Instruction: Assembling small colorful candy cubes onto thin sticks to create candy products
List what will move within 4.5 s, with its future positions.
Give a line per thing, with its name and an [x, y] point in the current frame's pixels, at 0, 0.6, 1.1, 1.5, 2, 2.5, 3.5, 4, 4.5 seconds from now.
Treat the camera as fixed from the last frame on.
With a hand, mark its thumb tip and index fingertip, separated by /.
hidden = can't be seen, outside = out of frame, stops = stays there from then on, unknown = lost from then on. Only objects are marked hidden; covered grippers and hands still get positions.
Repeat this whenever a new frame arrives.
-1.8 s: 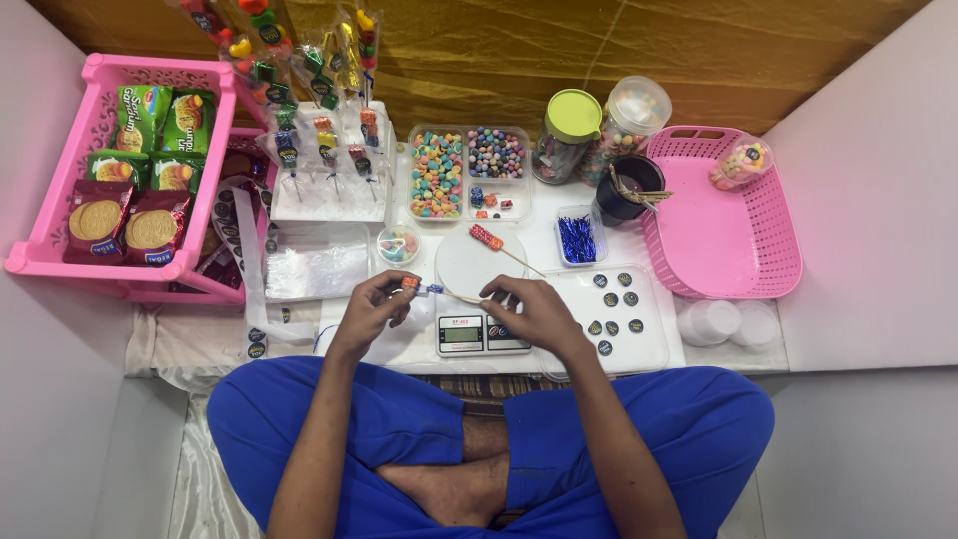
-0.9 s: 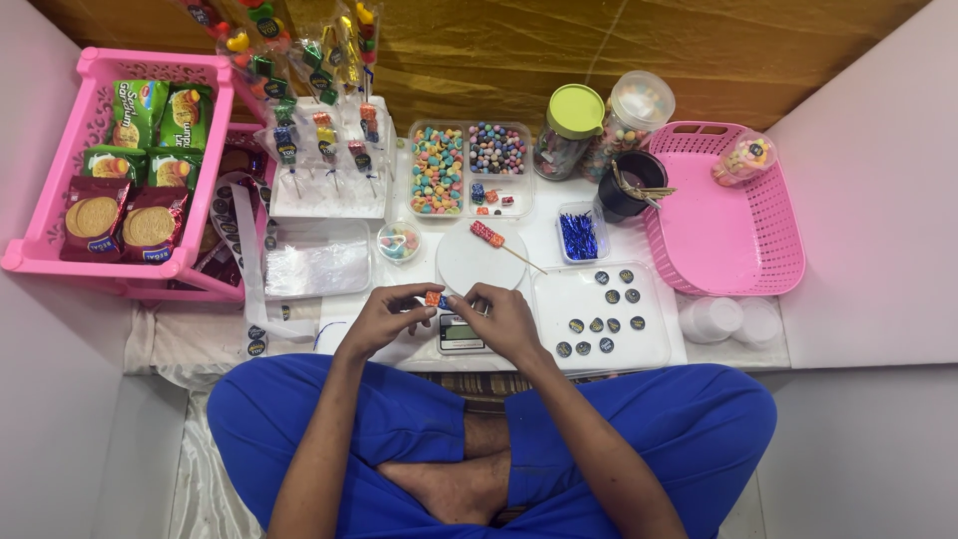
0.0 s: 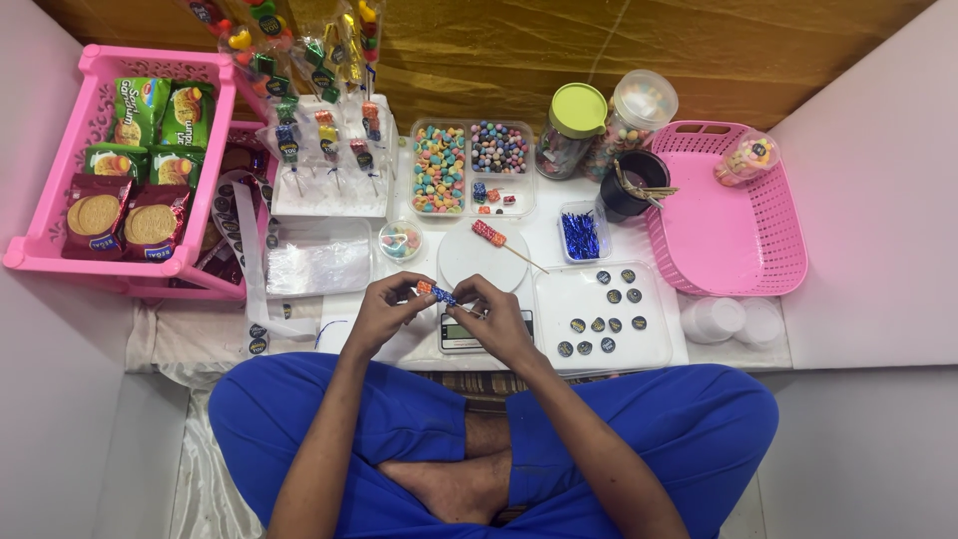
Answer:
stick with orange and blue candy cubes: [445, 296] [446, 297] [447, 294] [477, 269] [492, 255] [489, 255] [489, 252] [485, 255] [489, 247]
right hand: [451, 310]/[454, 294] [449, 309]/[454, 292] [456, 308]/[457, 288] [486, 280]/[484, 265] [507, 269]/[506, 251] [508, 274]/[501, 258] [515, 282]/[500, 259] [519, 283]/[521, 268] [532, 288]/[536, 270]

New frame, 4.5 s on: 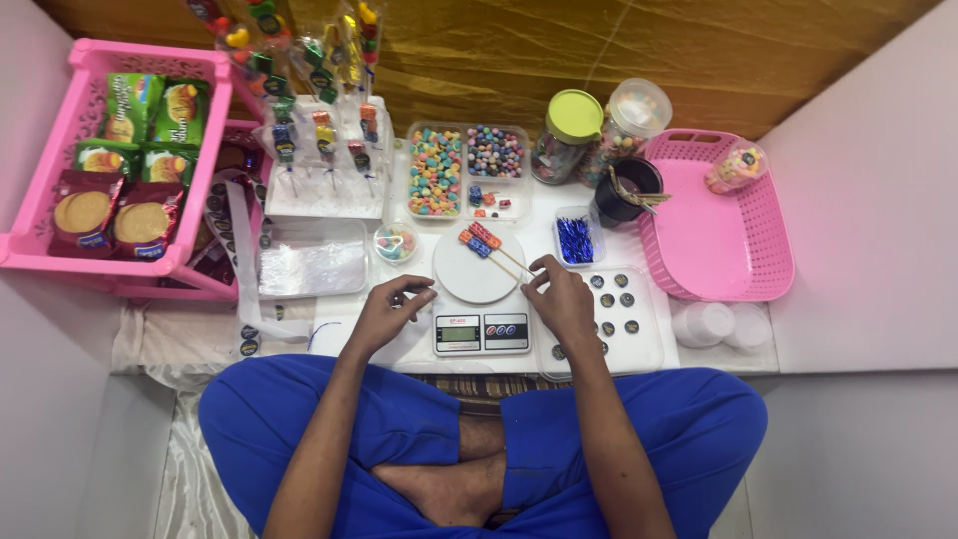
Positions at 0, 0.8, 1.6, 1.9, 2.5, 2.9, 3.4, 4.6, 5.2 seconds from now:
left hand: [432, 294]/[432, 282] [482, 321]/[501, 304] [521, 342]/[530, 308] [531, 358]/[536, 309] [533, 327]/[547, 284] [534, 336]/[545, 295] [536, 336]/[545, 328] [423, 327]/[425, 292] [418, 315]/[425, 314]
right hand: [527, 291]/[531, 274] [497, 287]/[515, 238] [545, 287]/[555, 228] [553, 327]/[580, 237] [537, 320]/[563, 236] [543, 303]/[542, 239] [586, 264]/[575, 300] [664, 218]/[669, 203] [656, 205]/[661, 195]

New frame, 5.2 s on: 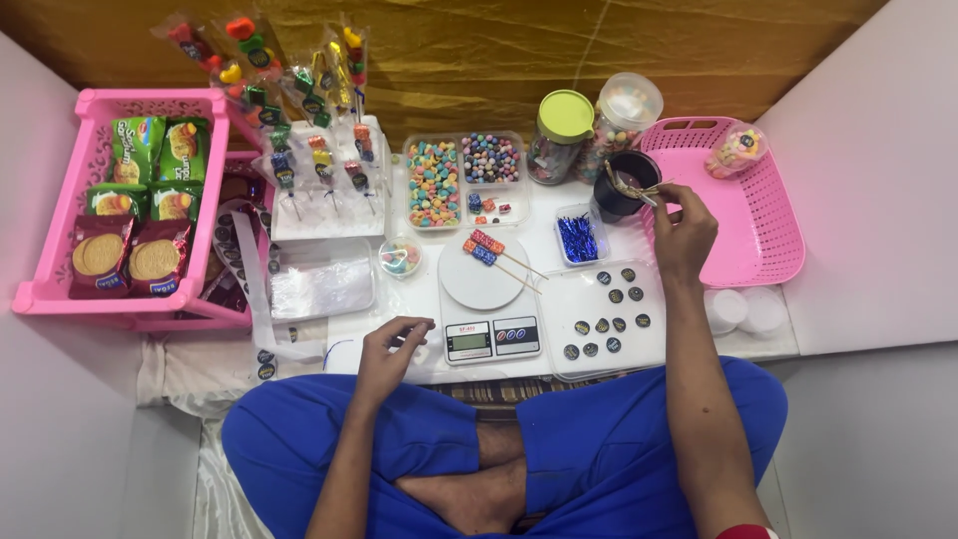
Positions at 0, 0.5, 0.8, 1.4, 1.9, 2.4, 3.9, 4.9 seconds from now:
thin wooden stick: [641, 190] [653, 189] [684, 187] [735, 182] [727, 175] [706, 181] [683, 186] [479, 284]
blue candy cube: [474, 205] [474, 205] [474, 205] [474, 205] [474, 205] hidden hidden [424, 297]
left hand: [425, 326]/[433, 324] [426, 329]/[431, 326] [426, 329]/[431, 325] [431, 334]/[439, 331] [482, 250]/[479, 240] [471, 193]/[474, 187] [491, 209]/[482, 201] [411, 303]/[423, 289]
right hand: [654, 196]/[657, 185] [683, 187]/[687, 177] [733, 183]/[739, 175] [806, 201]/[809, 196] [795, 199]/[795, 198] [771, 196]/[773, 195] [745, 193]/[750, 191] [526, 267]/[528, 258]

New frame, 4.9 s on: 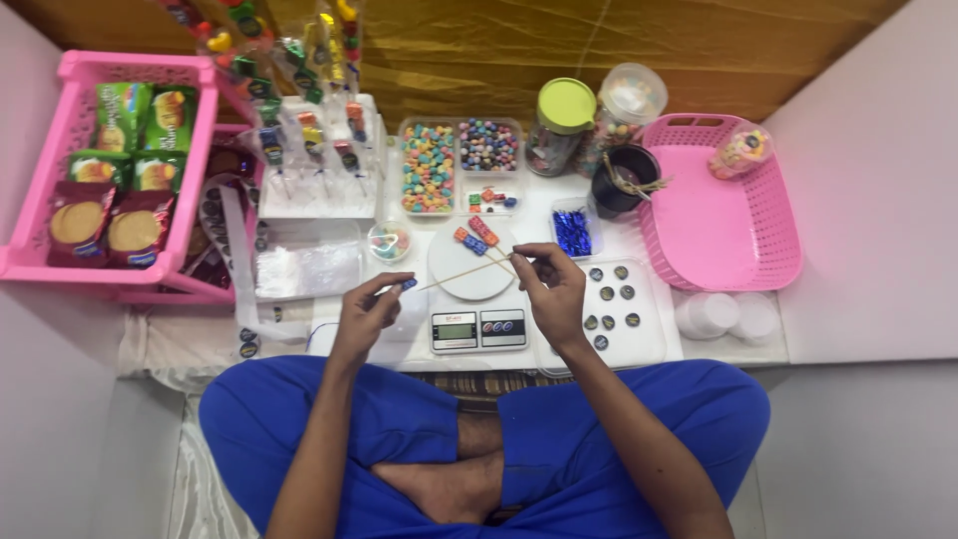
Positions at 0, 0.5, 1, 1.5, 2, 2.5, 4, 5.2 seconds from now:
thin wooden stick: [465, 273] [460, 273] [461, 275] [457, 277] [449, 296] [448, 300] [584, 206] [580, 209]
blue candy cube: [409, 283] [411, 282] [414, 287] [411, 283] [418, 289] [418, 288] [562, 183] [556, 185]
left hand: [398, 288]/[411, 275] [400, 285]/[408, 270] [404, 289]/[411, 277] [404, 288]/[404, 272] [411, 292]/[407, 274] [411, 291]/[407, 271] [406, 274]/[408, 266] [470, 194]/[478, 193]
right hand: [515, 257]/[517, 248] [508, 262]/[510, 254] [508, 262]/[510, 253] [489, 275]/[492, 266] [465, 302]/[459, 297] [461, 307]/[456, 303] [599, 221]/[595, 221] [592, 221]/[588, 222]

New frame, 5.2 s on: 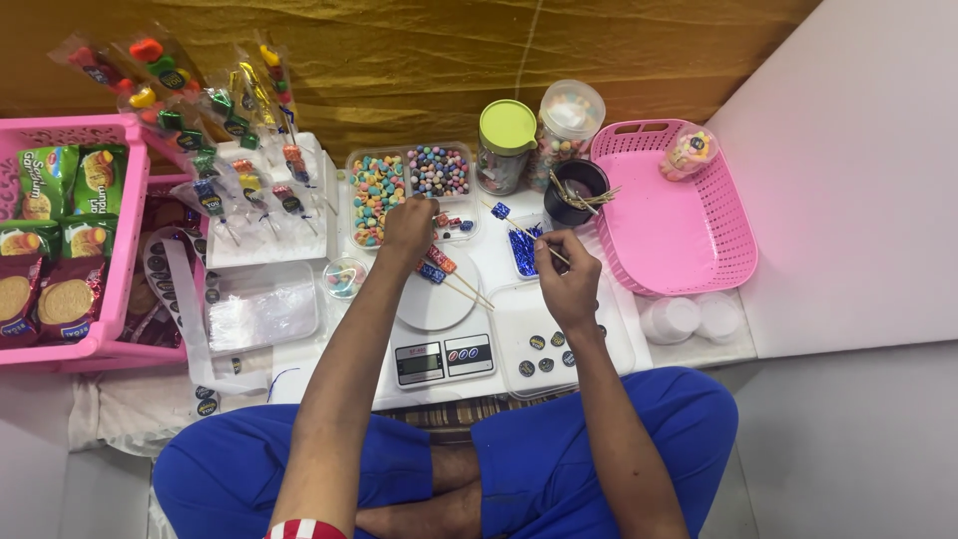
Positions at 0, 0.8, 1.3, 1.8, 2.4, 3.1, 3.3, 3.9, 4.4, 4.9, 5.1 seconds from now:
thin wooden stick: [527, 232] [433, 307] [416, 320] [420, 318] [421, 321] [419, 326] [418, 325] [417, 325] [415, 322] [508, 243] [514, 239]
blue candy cube: [500, 211] [400, 299] [387, 315] [391, 314] [390, 317] [384, 324] [384, 324] [380, 322] [384, 317] [480, 228] [487, 224]
green candy cube: hidden [353, 298] [361, 313] [363, 313] [369, 314] [375, 320] [376, 320] [373, 316] [367, 318] [465, 221] [472, 216]
orange candy cube: [381, 257] [381, 257] [381, 257] [381, 257] [381, 257] [381, 257] [381, 257] [381, 257] [381, 257] [393, 246] [397, 242]
left hand: [426, 221]/[434, 219] [341, 294]/[360, 287] [353, 309]/[368, 299] [355, 310]/[371, 301] [359, 311]/[374, 302] [371, 317]/[381, 305] [372, 319]/[382, 307] [369, 318]/[383, 303] [366, 327]/[379, 292] [429, 235]/[436, 225] [445, 233]/[429, 219]
right hand: [540, 243]/[536, 244] [449, 313]/[447, 313] [435, 326]/[436, 328] [441, 320]/[439, 320] [438, 324]/[437, 325] [431, 331]/[428, 329] [427, 330]/[426, 330] [426, 331]/[423, 329] [426, 328]/[426, 325] [523, 252]/[521, 254] [528, 247]/[524, 250]

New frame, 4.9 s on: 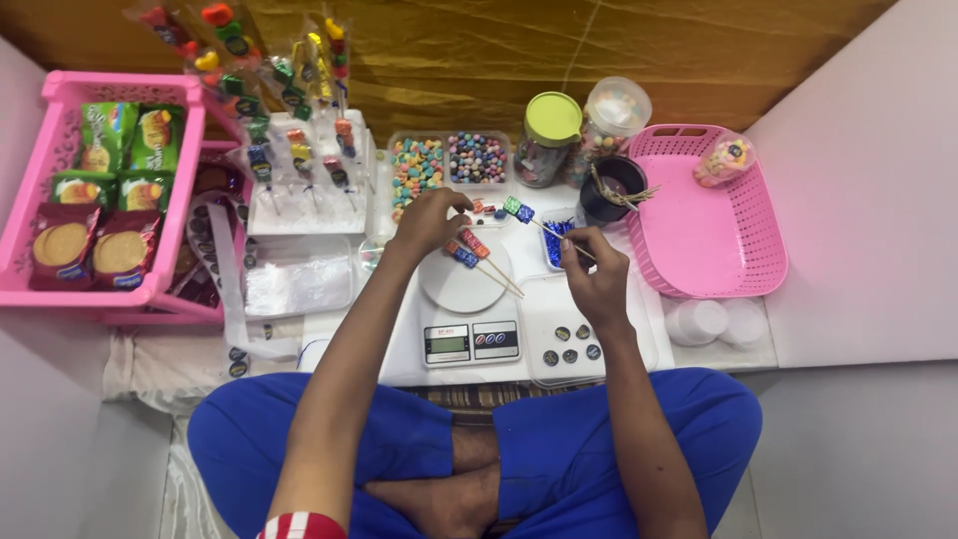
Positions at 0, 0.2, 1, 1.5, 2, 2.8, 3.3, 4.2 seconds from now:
thin wooden stick: [551, 231] [557, 227] [541, 232] [489, 270] [462, 294] stops
blue candy cube: [524, 214] [531, 210] [517, 218] [461, 262] [435, 290] [431, 286] [433, 291] [439, 286]
green candy cube: [512, 205] [519, 201] [503, 210] [446, 259] [420, 287] [416, 284] [418, 288] [425, 282]
orange candy cube: [470, 207] [470, 206] [469, 203] [423, 259] [400, 280] [400, 279] [405, 284] [410, 279]
left hand: [464, 220]/[472, 211] [478, 221]/[463, 206] [464, 211]/[466, 195] [422, 267]/[422, 249] [389, 285]/[397, 275] [395, 288]/[398, 273] [401, 293]/[400, 276] [406, 287]/[404, 261]
right hand: [564, 240]/[563, 242] [570, 236]/[567, 239] [558, 243]/[555, 245] [506, 276]/[505, 275] [482, 297]/[479, 296] [478, 298]/[475, 300] [479, 301]/[475, 302] [470, 299]/[468, 297]

